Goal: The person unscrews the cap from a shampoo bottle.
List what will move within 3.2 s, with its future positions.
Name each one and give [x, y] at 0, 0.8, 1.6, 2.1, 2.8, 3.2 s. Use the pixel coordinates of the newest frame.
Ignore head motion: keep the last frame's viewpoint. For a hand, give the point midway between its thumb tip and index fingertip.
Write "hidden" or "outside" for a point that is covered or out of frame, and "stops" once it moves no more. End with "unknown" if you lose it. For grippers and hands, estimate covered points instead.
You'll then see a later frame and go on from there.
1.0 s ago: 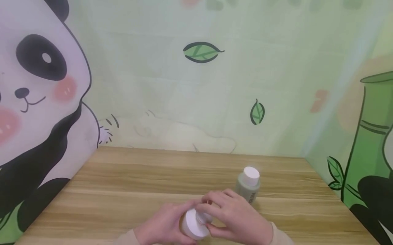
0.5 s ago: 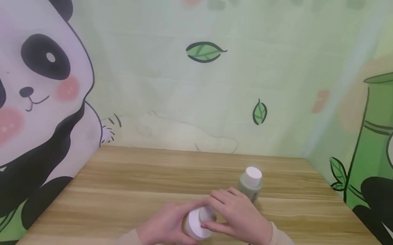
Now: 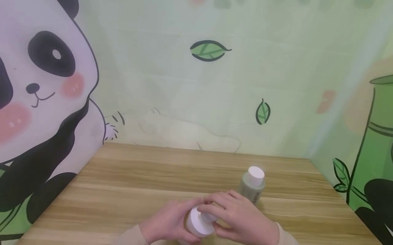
white shampoo bottle: [196, 227] [178, 208] [126, 202] [122, 206] [123, 212] [126, 215]
small cap of white bottle: [209, 214] [211, 191] [160, 188] [149, 216] [153, 224] [153, 226]
left hand: [204, 212] [184, 193] [135, 183] [130, 187] [131, 193] [151, 173]
right hand: [201, 209] [205, 184] [157, 184] [147, 210] [151, 219] [181, 183]

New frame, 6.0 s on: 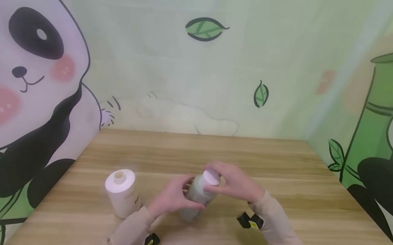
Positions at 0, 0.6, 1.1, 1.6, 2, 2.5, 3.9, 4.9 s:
white cap of green bottle: [210, 179] [213, 179] [212, 182] [214, 181] [213, 184] stops
left hand: [201, 187] [205, 186] [205, 188] [206, 190] [203, 192] [202, 192] stops
right hand: [201, 175] [204, 177] [203, 179] [206, 174] [206, 178] stops

